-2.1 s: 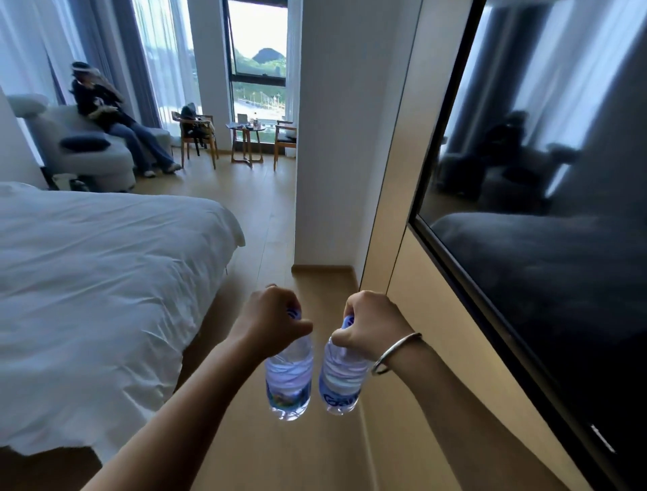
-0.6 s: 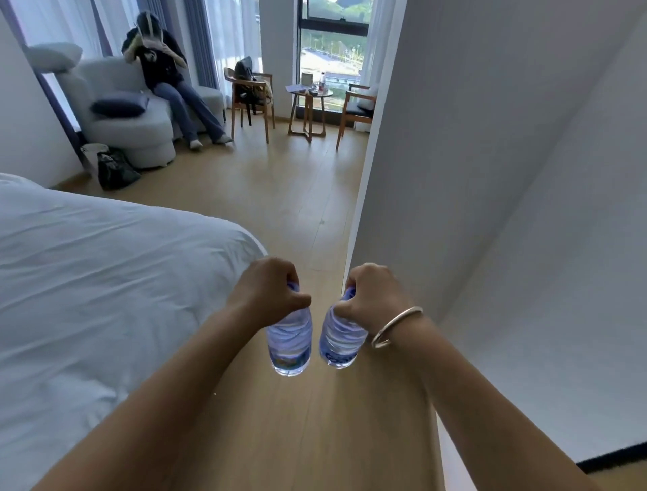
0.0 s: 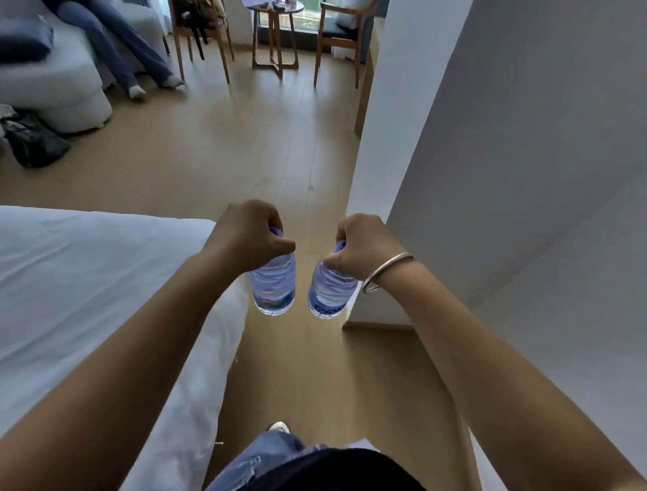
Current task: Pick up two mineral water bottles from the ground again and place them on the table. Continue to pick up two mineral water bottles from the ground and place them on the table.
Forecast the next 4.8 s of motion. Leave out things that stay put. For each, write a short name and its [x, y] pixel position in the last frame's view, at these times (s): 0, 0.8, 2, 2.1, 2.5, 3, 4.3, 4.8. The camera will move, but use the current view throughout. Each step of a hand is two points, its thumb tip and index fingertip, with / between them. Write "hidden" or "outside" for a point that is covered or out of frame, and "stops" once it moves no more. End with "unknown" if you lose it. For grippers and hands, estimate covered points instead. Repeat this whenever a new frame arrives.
clear water bottle with blue cap: [273, 277] [262, 92] [284, 23] [294, 20] [336, 3] [377, 7] outside hidden
clear water bottle with blue cap: [332, 283] [296, 105] [312, 29] [320, 26] [357, 10] [388, 5] hidden outside
left hand: [289, 239]/[281, 236] [268, 85]/[264, 83] [295, 23]/[292, 19] [305, 22]/[302, 17] [345, 6]/[343, 4] [388, 9]/[387, 8] outside/[431, 4] [370, 22]/[377, 30]
right hand: [326, 255]/[338, 251] [291, 90]/[299, 88] [321, 26]/[327, 31] [330, 23]/[335, 27] [367, 14]/[371, 18] [398, 19]/[401, 17] [423, 19]/[425, 23] [365, 25]/[367, 31]

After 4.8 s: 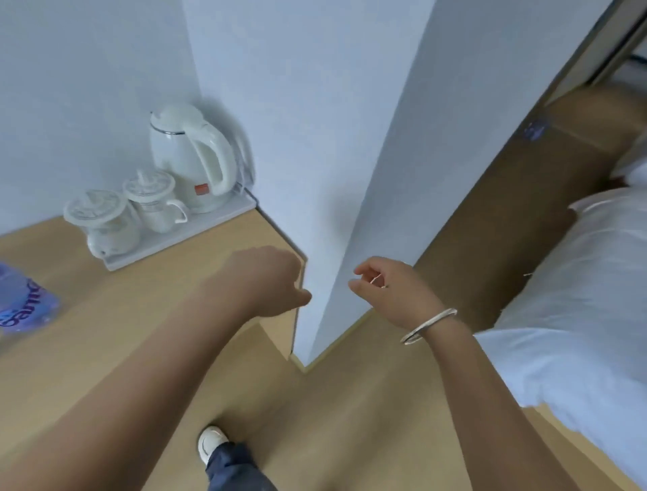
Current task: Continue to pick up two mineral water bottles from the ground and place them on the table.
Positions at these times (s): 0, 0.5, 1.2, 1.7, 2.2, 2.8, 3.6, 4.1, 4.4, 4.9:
left hand: [312, 285]/[292, 277] [483, 297]/[458, 286] [545, 198]/[528, 196] [563, 180]/[544, 180] [611, 144]/[596, 145] [628, 120]/[615, 122] [634, 99]/[624, 100] outside/[642, 85] [644, 81]/[636, 82] [628, 68]/[625, 67]
right hand: [348, 277]/[350, 272] [568, 325]/[567, 322] [588, 223]/[591, 227] [587, 195]/[588, 199] [630, 162]/[630, 167] [646, 134]/[646, 140] outside outside outside [644, 77]/[644, 81]

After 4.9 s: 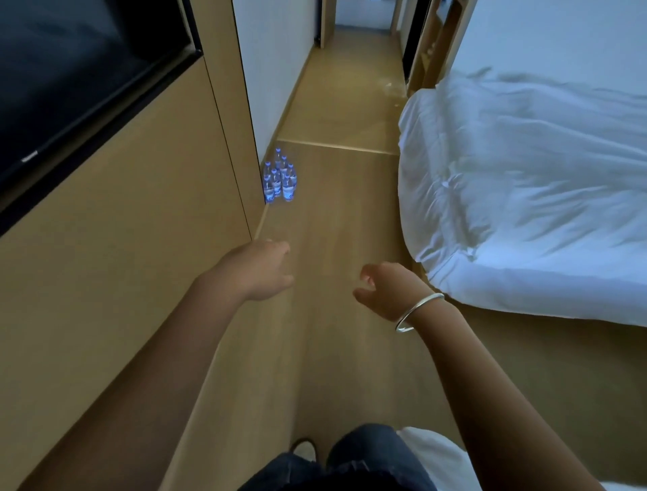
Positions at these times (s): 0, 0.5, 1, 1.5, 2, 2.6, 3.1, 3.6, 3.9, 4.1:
clear water bottle with blue cap: [288, 188] [288, 188] [288, 188] [288, 188] [288, 188] [288, 188] [288, 188] [288, 184] [288, 180] [287, 169]
clear water bottle with blue cap: [292, 176] [292, 176] [292, 176] [292, 176] [292, 176] [292, 176] [292, 176] [289, 177] [293, 167] [294, 156]
left hand: [292, 272]/[286, 247] [320, 166]/[314, 155] [318, 126]/[315, 115] [302, 88]/[300, 90] [296, 80]/[293, 82] [292, 142]/[284, 143] [296, 184]/[281, 186] [291, 178]/[279, 179] [291, 172]/[282, 177] [291, 160]/[284, 167]
right hand: [353, 285]/[360, 275] [363, 181]/[369, 182] [356, 133]/[358, 135] [331, 96]/[335, 99] [317, 85]/[318, 89] [305, 128]/[308, 131] [295, 174]/[296, 170] [286, 175]/[288, 175] [292, 166]/[289, 165] [292, 154]/[289, 155]

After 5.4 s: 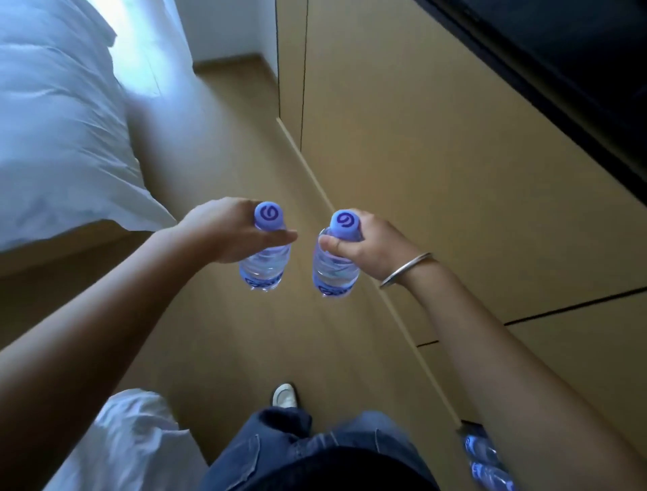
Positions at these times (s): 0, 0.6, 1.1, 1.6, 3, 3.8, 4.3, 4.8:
clear water bottle with blue cap: [265, 251] [196, 161] [214, 81] [198, 56] outside outside outside outside
clear water bottle with blue cap: [337, 257] [255, 142] [264, 55] [241, 39] outside outside outside outside
left hand: [298, 230]/[276, 229] [216, 122]/[196, 143] [225, 49]/[220, 60] [206, 25]/[201, 38] outside outside outside outside
right hand: [317, 237]/[335, 239] [230, 125]/[245, 128] [244, 41]/[252, 42] [220, 22]/[231, 29] outside outside outside outside

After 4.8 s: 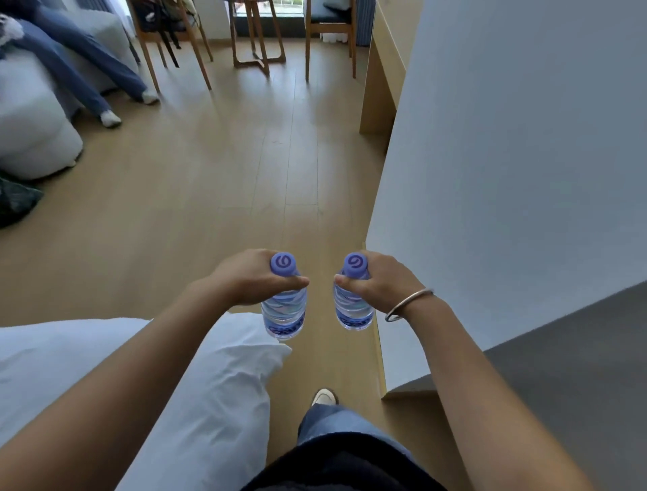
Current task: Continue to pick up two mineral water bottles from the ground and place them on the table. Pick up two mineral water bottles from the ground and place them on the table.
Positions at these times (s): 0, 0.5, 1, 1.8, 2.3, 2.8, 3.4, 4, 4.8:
clear water bottle with blue cap: [284, 299] [319, 187] [319, 86] [341, 18] outside outside outside outside outside
clear water bottle with blue cap: [354, 295] [374, 215] [363, 131] [374, 38] [403, 14] outside outside outside outside
left hand: [308, 277]/[295, 281] [333, 192]/[322, 198] [335, 101]/[330, 112] [353, 32]/[346, 53] [393, 10]/[384, 21] outside outside outside [422, 2]/[417, 6]
right hand: [334, 274]/[345, 272] [361, 199]/[371, 204] [356, 117]/[366, 126] [376, 28]/[380, 38] [409, 5]/[409, 16] outside outside outside outside

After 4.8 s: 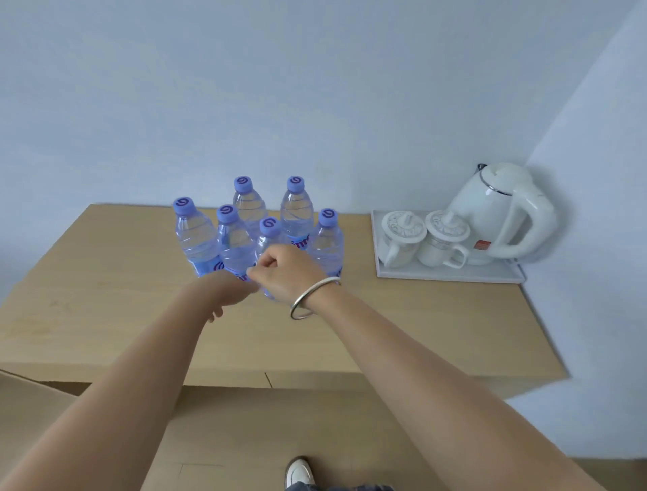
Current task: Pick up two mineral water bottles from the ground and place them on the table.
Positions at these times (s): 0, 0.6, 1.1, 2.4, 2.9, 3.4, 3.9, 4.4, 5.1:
left hand: [253, 285]/[234, 295] outside outside outside outside outside outside outside outside
right hand: [250, 270]/[258, 274] outside outside outside outside outside outside outside outside

